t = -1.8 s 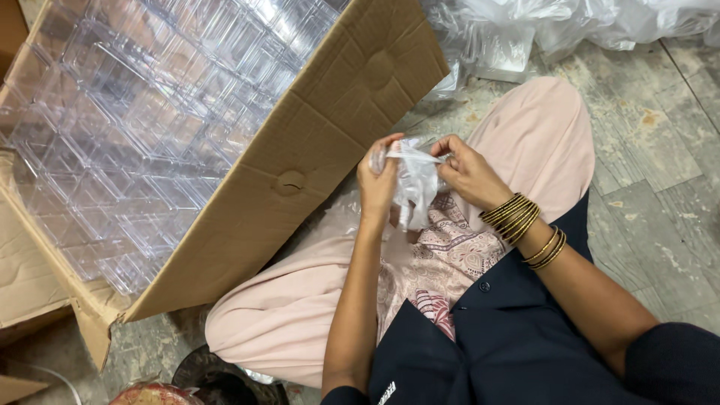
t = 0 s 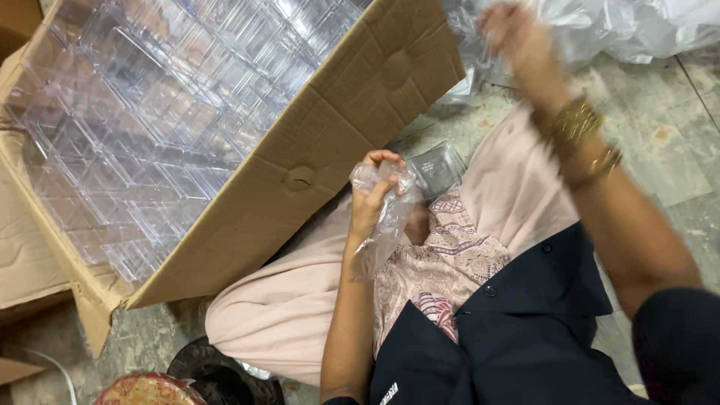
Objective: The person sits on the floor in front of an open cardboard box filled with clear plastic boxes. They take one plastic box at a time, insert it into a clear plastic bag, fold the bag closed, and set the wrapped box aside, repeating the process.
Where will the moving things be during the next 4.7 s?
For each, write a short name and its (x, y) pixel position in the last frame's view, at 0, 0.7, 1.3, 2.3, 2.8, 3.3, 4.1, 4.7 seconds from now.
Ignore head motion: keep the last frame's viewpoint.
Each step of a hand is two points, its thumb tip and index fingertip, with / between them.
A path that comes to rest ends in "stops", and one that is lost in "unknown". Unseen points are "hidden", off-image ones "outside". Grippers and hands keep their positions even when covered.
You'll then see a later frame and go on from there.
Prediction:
clear plastic box: (436, 169) (431, 173) (420, 153) (423, 146) stops
bunch of clear plastic bags: (382, 208) (357, 223) (372, 219) (387, 223) (380, 216) (376, 217) (382, 211) (383, 207)
left hand: (395, 178)/(393, 160) (353, 162)/(361, 187) (385, 174)/(380, 181) (389, 168)/(386, 186) (394, 168)/(389, 188) (399, 173)/(390, 187) (401, 169)/(401, 174) (400, 164)/(398, 173)
right hand: (492, 26)/(490, 25) (447, 199)/(427, 145) (410, 182)/(415, 130) (416, 170)/(415, 175) (413, 177)/(414, 176) (412, 175)/(410, 171) (414, 172)/(415, 176) (415, 177)/(412, 166)

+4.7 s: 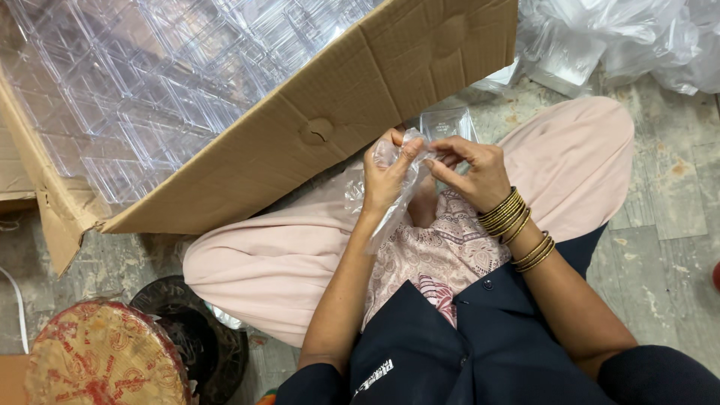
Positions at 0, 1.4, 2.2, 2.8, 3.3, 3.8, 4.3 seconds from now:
clear plastic box: (448, 125) (447, 140) (405, 171) (534, 15) hidden hidden hidden
clear plastic bag: hidden (451, 156) (401, 182) (543, 10) hidden hidden hidden
clear plastic box: hidden hidden (451, 123) (451, 123) (479, 105) (448, 122) (448, 122)
bunch of clear plastic bags: (391, 182) (358, 171) (342, 185) (380, 173) (403, 180) (413, 163) (401, 170)
left hand: (420, 141)/(415, 151) (438, 145)/(442, 124) (394, 144)/(396, 142) (395, 147)/(401, 122) (402, 161)/(407, 119) (410, 153)/(414, 128) (417, 146)/(417, 145)
right hand: (432, 158)/(431, 146) (480, 151)/(480, 129) (428, 150)/(426, 142) outside/(601, 13) (492, 87)/(488, 74) (451, 135)/(456, 123) (439, 149)/(436, 146)

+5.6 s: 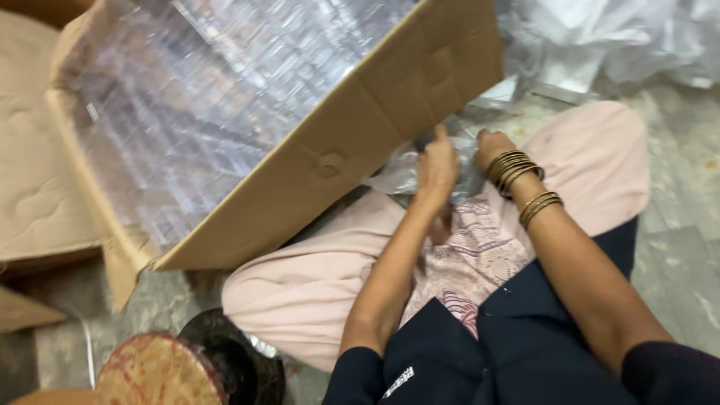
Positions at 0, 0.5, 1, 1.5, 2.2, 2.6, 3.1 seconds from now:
clear plastic box: (459, 144) (450, 176) (445, 178) (434, 178) (422, 196) (461, 176) (459, 162)
clear plastic bag: (462, 160) (450, 181) (444, 188) (433, 186) (420, 204) (462, 182) (462, 170)
bunch of clear plastic bags: (396, 174) (376, 191) (384, 193) (373, 205) (379, 208) (403, 192) (392, 199)
left hand: (448, 149)/(441, 133) (432, 163)/(430, 148) (425, 163)/(437, 152) (414, 164)/(420, 158) (411, 167)/(404, 164) (412, 168)/(410, 164) (425, 167)/(425, 165)
right hand: (477, 150)/(482, 136) (477, 163)/(470, 149) (467, 160)/(454, 147) (454, 163)/(442, 146) (443, 162)/(439, 157) (451, 152)/(447, 148) (459, 141)/(448, 131)

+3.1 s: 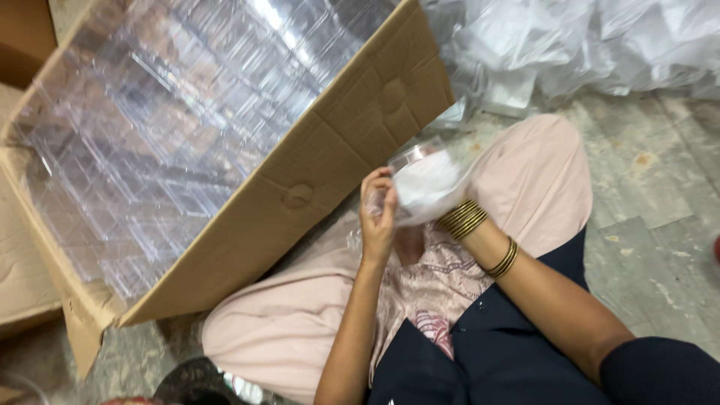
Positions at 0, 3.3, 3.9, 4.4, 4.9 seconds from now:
bunch of clear plastic bags: (366, 223) (303, 254) (340, 245) (343, 242) (347, 243)
clear plastic box: hidden hidden (403, 194) (417, 190) hidden
left hand: (393, 188)/(393, 186) (340, 203)/(358, 202) (385, 200)/(382, 192) (396, 197)/(385, 186) (391, 197)/(400, 188)

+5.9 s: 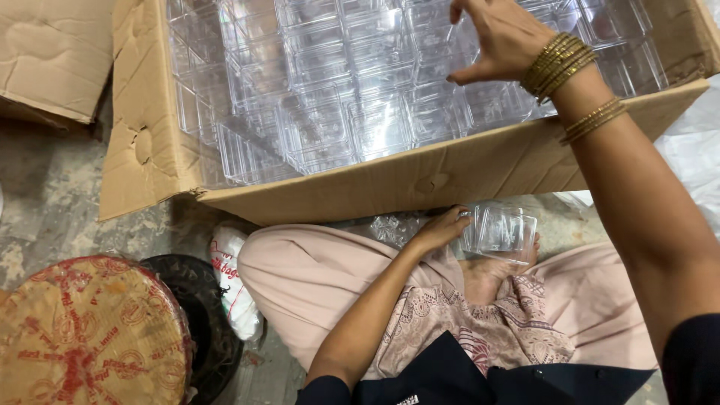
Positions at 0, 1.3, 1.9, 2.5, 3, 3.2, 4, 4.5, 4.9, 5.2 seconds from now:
bunch of clear plastic bags: (394, 228) (388, 230) (385, 232) (395, 226) (380, 224) (361, 227) (486, 295) (480, 265) (448, 243) (448, 243)
clear plastic box: (448, 47) hidden (514, 236) (507, 233) (515, 230) (548, 240) stops
clear plastic box: hidden hidden hidden (332, 71) (477, 93) (584, 221) (572, 228) stops
clear plastic bag: hidden hidden hidden hidden hidden hidden hidden hidden (507, 297) (524, 288)
left hand: (472, 218)/(471, 211) (462, 216)/(463, 212) (458, 217)/(462, 212) (475, 214)/(477, 209) (454, 220)/(450, 202) (411, 226)/(422, 217) (479, 260)/(498, 249) (485, 265)/(484, 250) (469, 277)/(472, 284) (474, 271)/(483, 275)

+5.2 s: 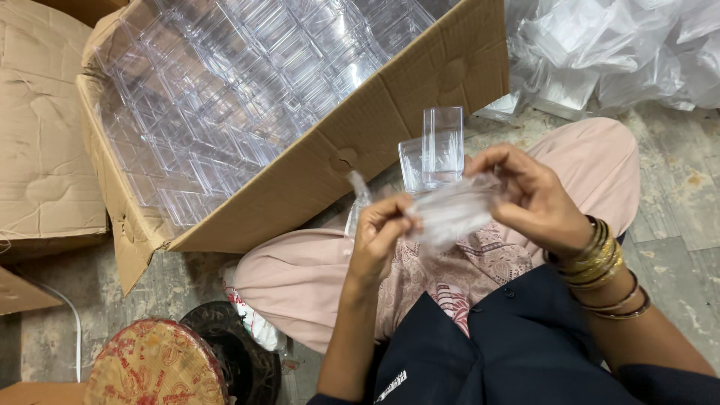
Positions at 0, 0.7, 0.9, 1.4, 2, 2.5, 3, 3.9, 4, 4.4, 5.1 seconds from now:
bunch of clear plastic bags: (359, 202) (359, 202) (359, 202) (354, 241) (371, 205) (427, 232) (414, 220) (415, 241) (412, 252) (392, 252) (438, 191)
clear plastic box: (415, 165) (415, 165) (415, 165) (415, 165) (415, 165) (415, 165) (415, 165) (415, 165) (415, 165) (415, 165) (435, 162)
clear plastic box: (442, 144) (433, 196) (438, 259) hidden hidden hidden hidden hidden hidden hidden hidden
clear plastic bag: (452, 211) (432, 208) (429, 250) hidden hidden hidden hidden hidden hidden hidden hidden
left hand: (414, 216)/(421, 216) (404, 167)/(415, 169) (419, 173)/(425, 172) (352, 236)/(326, 209) (358, 231)/(361, 217) (391, 253)/(377, 202) (379, 199)/(379, 191) (401, 205)/(398, 214) (396, 212)/(400, 221) (392, 217)/(379, 223) (430, 159)/(425, 130)
right hand: (485, 199)/(467, 162) (463, 167)/(438, 135) (464, 209)/(443, 186) unknown

